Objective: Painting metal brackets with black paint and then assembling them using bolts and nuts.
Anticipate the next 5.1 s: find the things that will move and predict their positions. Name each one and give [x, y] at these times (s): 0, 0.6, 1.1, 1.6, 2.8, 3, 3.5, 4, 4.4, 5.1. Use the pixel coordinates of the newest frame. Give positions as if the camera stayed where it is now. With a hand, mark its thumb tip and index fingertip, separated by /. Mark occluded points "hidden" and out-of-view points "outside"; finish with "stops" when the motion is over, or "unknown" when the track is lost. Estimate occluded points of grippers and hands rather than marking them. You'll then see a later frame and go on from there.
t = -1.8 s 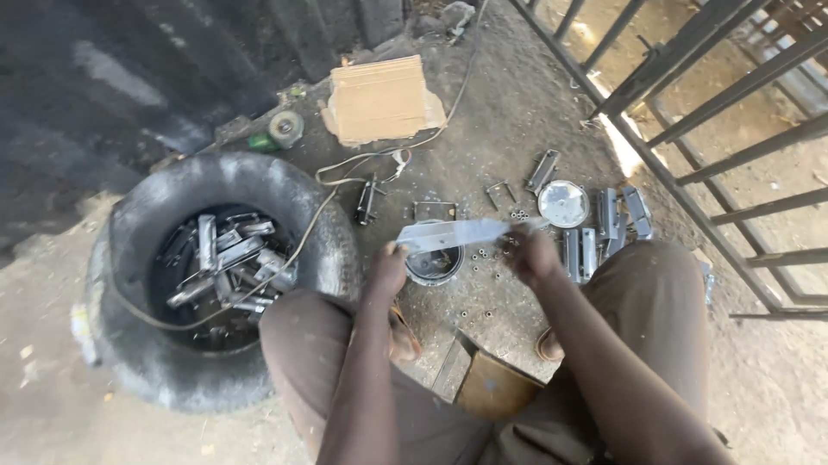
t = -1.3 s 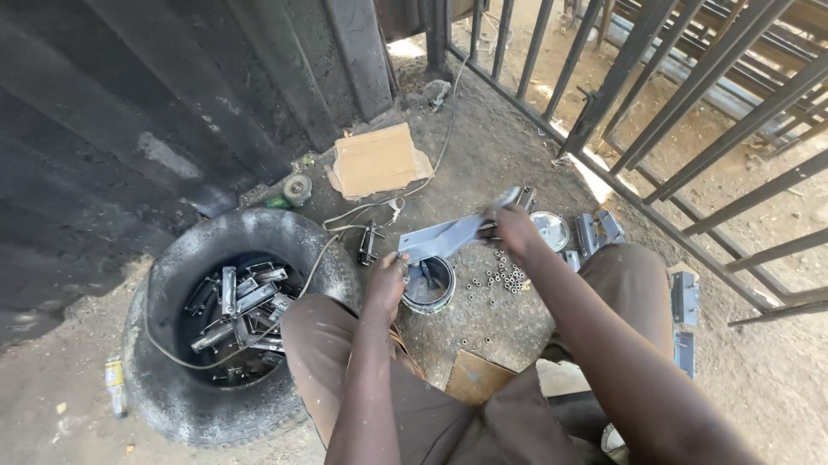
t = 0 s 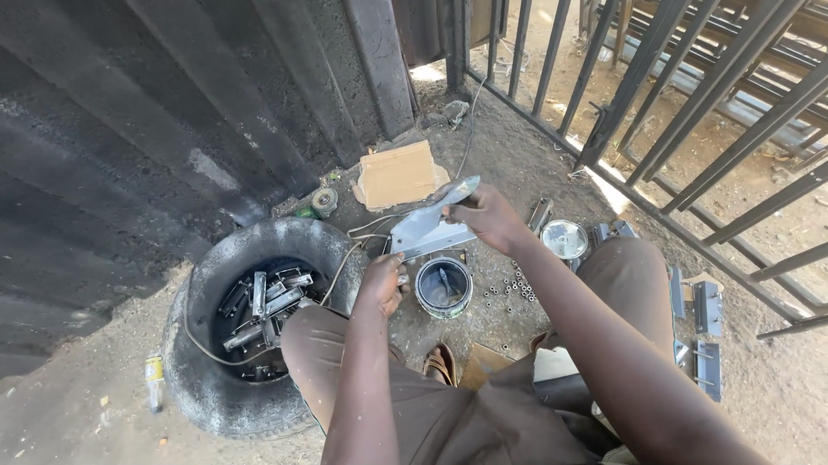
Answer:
paintbrush with grey paint: [437, 209] [432, 190] [472, 174] [498, 165] [508, 192] [496, 202] [476, 236] [563, 175] [496, 195] [505, 202]
grey metal angle bracket: [435, 238] [409, 221] [416, 219] [421, 219] [427, 225] [426, 219] [440, 220] [429, 227] [440, 246] [445, 245]
left hand: [404, 255]/[402, 256] [391, 242]/[387, 242] [388, 241]/[379, 244] [392, 243]/[382, 246] [396, 243]/[395, 239] [399, 240]/[397, 233] [407, 249]/[409, 248] [393, 247]/[400, 248] [387, 253]/[396, 256] [399, 250]/[404, 249]
right hand: [444, 216]/[442, 201] [434, 205]/[436, 189] [482, 182]/[485, 171] [505, 172]/[508, 164] [518, 188]/[519, 182] [503, 199]/[505, 191] [482, 236]/[474, 239] [579, 182]/[572, 187] [518, 197]/[502, 196] [523, 225]/[518, 221]

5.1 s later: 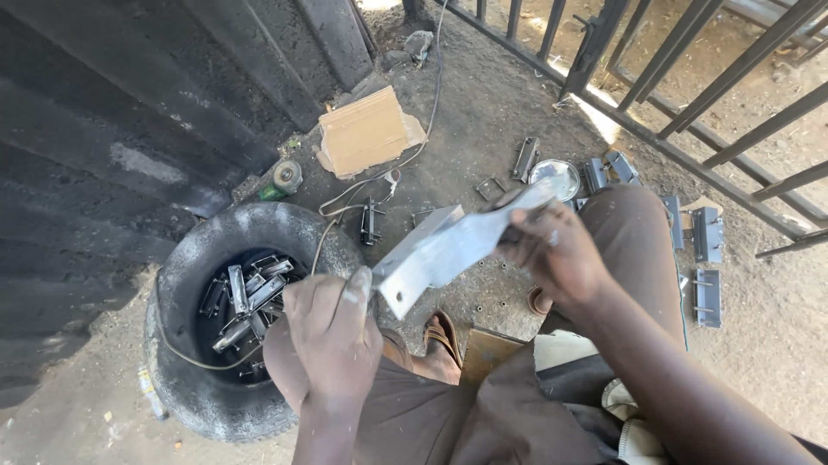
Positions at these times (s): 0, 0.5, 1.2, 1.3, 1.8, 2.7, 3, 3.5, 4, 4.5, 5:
paintbrush with grey paint: [485, 230] [455, 185] [488, 168] [513, 157] [482, 185] [440, 213] [442, 228] stops
grey metal angle bracket: [417, 260] [444, 278] [422, 238] [419, 226] [439, 227] [387, 180] [400, 169] [406, 201] [412, 192] [403, 195] [437, 199]
plate with two long bolts: [489, 189] [489, 189] [489, 189] [489, 189] [489, 189] [489, 189] [489, 189] [486, 185] [484, 221] [481, 202] [495, 210]
left hand: [360, 276]/[366, 274] [398, 289]/[410, 297] [377, 241]/[386, 248] [362, 233]/[371, 247] [402, 229]/[400, 236] [360, 202]/[369, 206] [375, 189]/[384, 198] [378, 215]/[382, 229] [384, 213]/[388, 218] [415, 238]/[415, 245] [443, 247]/[445, 249]
right hand: [510, 216]/[504, 211] [480, 165]/[481, 174] [503, 150]/[501, 158] [531, 147]/[530, 146] [502, 191]/[491, 193] [460, 235]/[456, 236] [457, 264]/[465, 268] [492, 204]/[480, 186] [488, 220]/[492, 223] [497, 194]/[491, 211] [514, 195]/[497, 207]

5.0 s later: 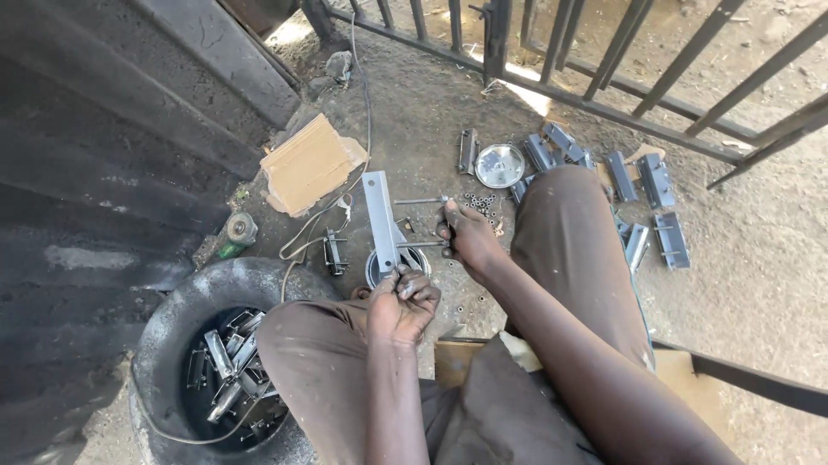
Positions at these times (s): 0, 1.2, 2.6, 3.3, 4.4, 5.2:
grey metal angle bracket: [380, 222] [386, 215] [398, 227] [405, 240] [410, 247] [386, 221]
plate with two long bolts: [432, 222] [433, 220] [401, 235] hidden [408, 265] [375, 211]
left hand: [399, 267]/[401, 268] [404, 262]/[405, 264] [402, 265]/[401, 274] [405, 266]/[413, 269] [394, 249]/[434, 274] [387, 218]/[395, 249]
right hand: [448, 202]/[435, 217] [446, 199]/[434, 208] [417, 226]/[433, 203] [393, 246]/[410, 198] [416, 262]/[421, 273] [405, 234]/[411, 241]

